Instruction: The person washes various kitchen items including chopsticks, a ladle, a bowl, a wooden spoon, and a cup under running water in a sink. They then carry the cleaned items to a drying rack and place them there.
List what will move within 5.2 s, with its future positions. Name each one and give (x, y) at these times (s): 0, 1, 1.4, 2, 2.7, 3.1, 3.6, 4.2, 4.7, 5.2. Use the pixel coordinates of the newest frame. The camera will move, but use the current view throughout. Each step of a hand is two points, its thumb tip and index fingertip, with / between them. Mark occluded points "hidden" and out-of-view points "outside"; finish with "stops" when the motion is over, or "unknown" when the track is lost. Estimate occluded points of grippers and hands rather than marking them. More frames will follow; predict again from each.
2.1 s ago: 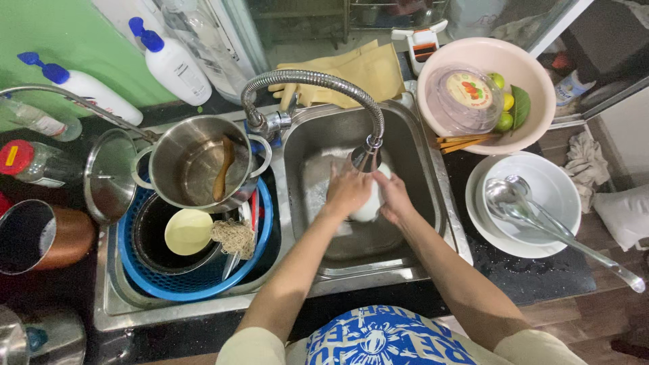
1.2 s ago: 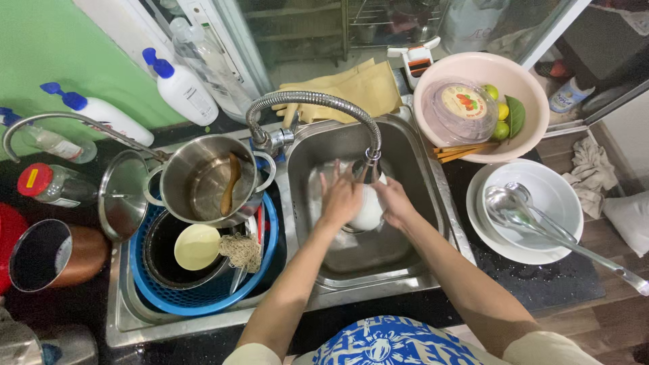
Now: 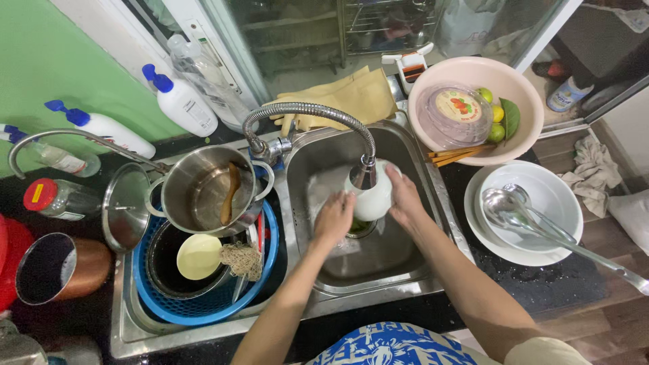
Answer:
white ceramic bowl: (371, 193) (367, 188) (357, 216) (367, 186) (363, 206) (342, 192) (356, 218) (351, 194) (348, 195) (356, 188)
left hand: (350, 194)/(346, 191) (375, 213)/(349, 189) (360, 191)/(347, 176) (378, 213)/(360, 184) (330, 185)/(346, 185) (331, 176)/(337, 180) (350, 191)/(353, 197) (317, 190)/(333, 182) (331, 178)/(353, 193) (336, 181)/(345, 182)
right hand: (389, 167)/(381, 167) (390, 162)/(377, 160) (368, 188)/(360, 189) (388, 159)/(373, 161) (380, 173)/(366, 177) (351, 197)/(354, 197) (354, 187)/(349, 188) (387, 183)/(365, 184) (355, 203)/(356, 199) (347, 228)/(347, 187)

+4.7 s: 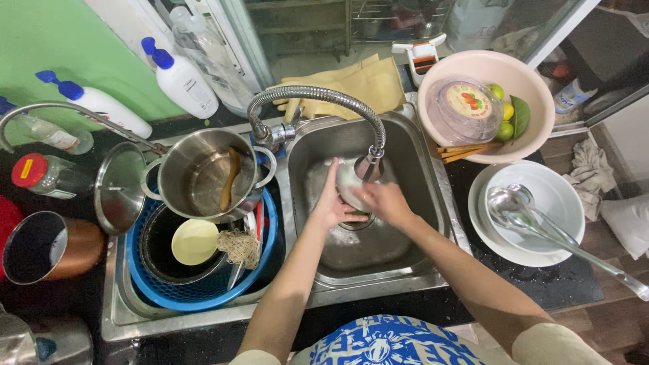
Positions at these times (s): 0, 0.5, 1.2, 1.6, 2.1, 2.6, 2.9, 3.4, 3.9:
white ceramic bowl: (351, 186) (360, 180) (368, 179) (366, 181) (376, 196) (375, 197) (389, 206) (407, 207) (468, 203)
left hand: (335, 167)/(356, 184) (341, 172)/(349, 172) (344, 162)/(351, 161) (347, 160)/(350, 166) (370, 195)/(359, 181) (379, 198)/(363, 177) (385, 240)/(380, 194) (399, 221)/(385, 201) (452, 212)/(441, 198)
right hand: (359, 194)/(359, 191) (349, 220)/(351, 177) (349, 212)/(370, 210) (350, 205)/(351, 191) (394, 170)/(379, 170) (391, 175)/(379, 172) (413, 186)/(397, 186) (524, 216)/(551, 199) (533, 227)/(548, 224)

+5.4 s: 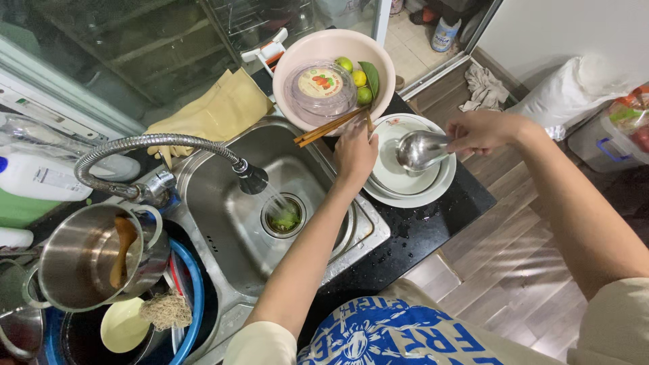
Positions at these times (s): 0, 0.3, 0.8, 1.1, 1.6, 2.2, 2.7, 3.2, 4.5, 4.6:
metal ladles: (431, 149) (420, 151) (406, 157) stops
wooden spoon: (123, 249) (123, 249) (123, 249) (123, 249) (123, 249) (103, 243) (263, 209) (304, 225) (244, 180) (242, 181)
left hand: (376, 137)/(369, 126) (378, 134)/(369, 125) (301, 219)/(302, 216) (269, 191)/(271, 191) (189, 225)/(186, 218) (83, 286)/(76, 268) (256, 247)/(248, 223) (254, 188)/(247, 186) (218, 167)/(210, 166) (210, 167)/(202, 164)
right hand: (446, 152)/(455, 146) (439, 154)/(451, 140) (388, 153)/(383, 132) (281, 206)/(272, 202) (238, 200)/(237, 207) (235, 241)/(234, 244) (255, 197)/(251, 205) (259, 193)/(267, 201) (259, 197)/(261, 209) (263, 202)/(262, 209)

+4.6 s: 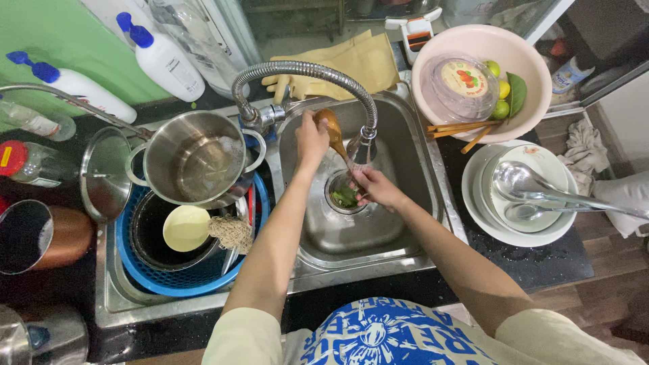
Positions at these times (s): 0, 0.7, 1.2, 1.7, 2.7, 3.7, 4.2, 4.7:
wooden spoon: (338, 144) (349, 204) (359, 178) (353, 184) (364, 193) (531, 191) (531, 202) (531, 202)
left hand: (324, 119)/(316, 113) (352, 211)/(341, 219) (351, 201)/(352, 192) (351, 185)/(351, 174) (358, 190)/(356, 183) (321, 141)/(296, 113) (277, 208)/(264, 187) (216, 267)/(191, 263)
right hand: (357, 173)/(352, 180) (348, 160)/(347, 161) (374, 142)/(362, 154) (361, 146)/(352, 152) (374, 205)/(374, 201) (549, 221)/(555, 216) (419, 190)/(416, 171) (295, 229)/(287, 225)

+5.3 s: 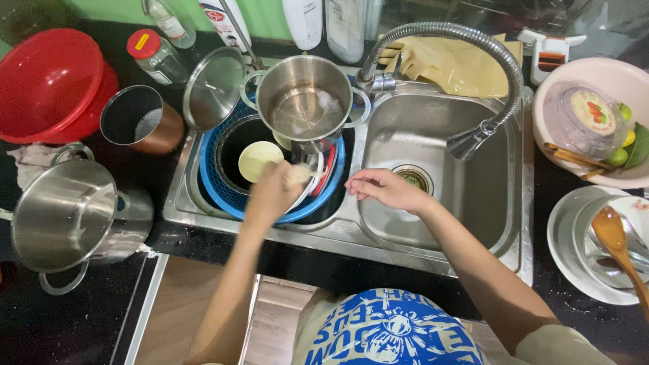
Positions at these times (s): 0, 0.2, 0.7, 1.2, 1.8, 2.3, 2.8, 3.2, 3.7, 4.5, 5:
beige mesh scrubber: (298, 174) (243, 150) (294, 174) stops
cream cup with red print: (260, 161) (260, 161) (260, 160) (255, 164) (401, 194) (449, 168) (454, 160) (454, 159) (454, 159) (448, 157) (448, 156)
left hand: (300, 187)/(291, 174) (253, 160)/(236, 144) (264, 185)/(262, 180) (244, 169)/(253, 162) (380, 215)/(395, 206) (448, 114)/(426, 66) (447, 88)/(428, 45) (469, 198)/(453, 179) (449, 185)/(442, 177) (454, 184)/(462, 174) (460, 186)/(459, 178)
right hand: (355, 185)/(347, 188) (358, 186)/(350, 190) (361, 188)/(352, 192) (366, 186)/(357, 190) (430, 176)/(394, 187) (472, 170)/(463, 158) (478, 159)/(470, 144) (478, 141)/(471, 129) (486, 141)/(472, 137) (477, 140)/(465, 139) (481, 141)/(466, 140)

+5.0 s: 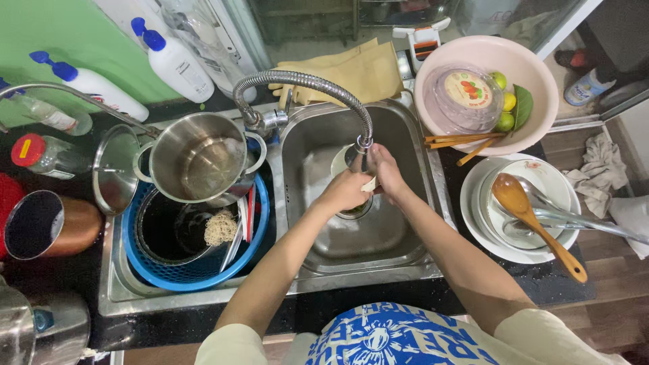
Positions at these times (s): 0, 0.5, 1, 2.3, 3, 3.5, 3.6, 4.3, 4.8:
cream cup with red print: (353, 170) (354, 169) (356, 175) (358, 180) (352, 176) (357, 178) (359, 181) (361, 184) (374, 187)
left hand: (370, 196)/(369, 188) (368, 194)/(366, 177) (369, 198)/(364, 184) (366, 182)/(362, 178) (326, 163)/(348, 162) (356, 185)/(338, 169) (359, 188)/(346, 169) (349, 166)/(339, 176) (343, 170)/(327, 157)
right hand: (374, 149)/(365, 149) (375, 146)/(367, 149) (377, 149)/(368, 152) (370, 150)/(359, 166) (370, 164)/(358, 166) (370, 162)/(361, 161) (364, 165)/(361, 165) (364, 170)/(365, 163) (393, 165)/(375, 164)

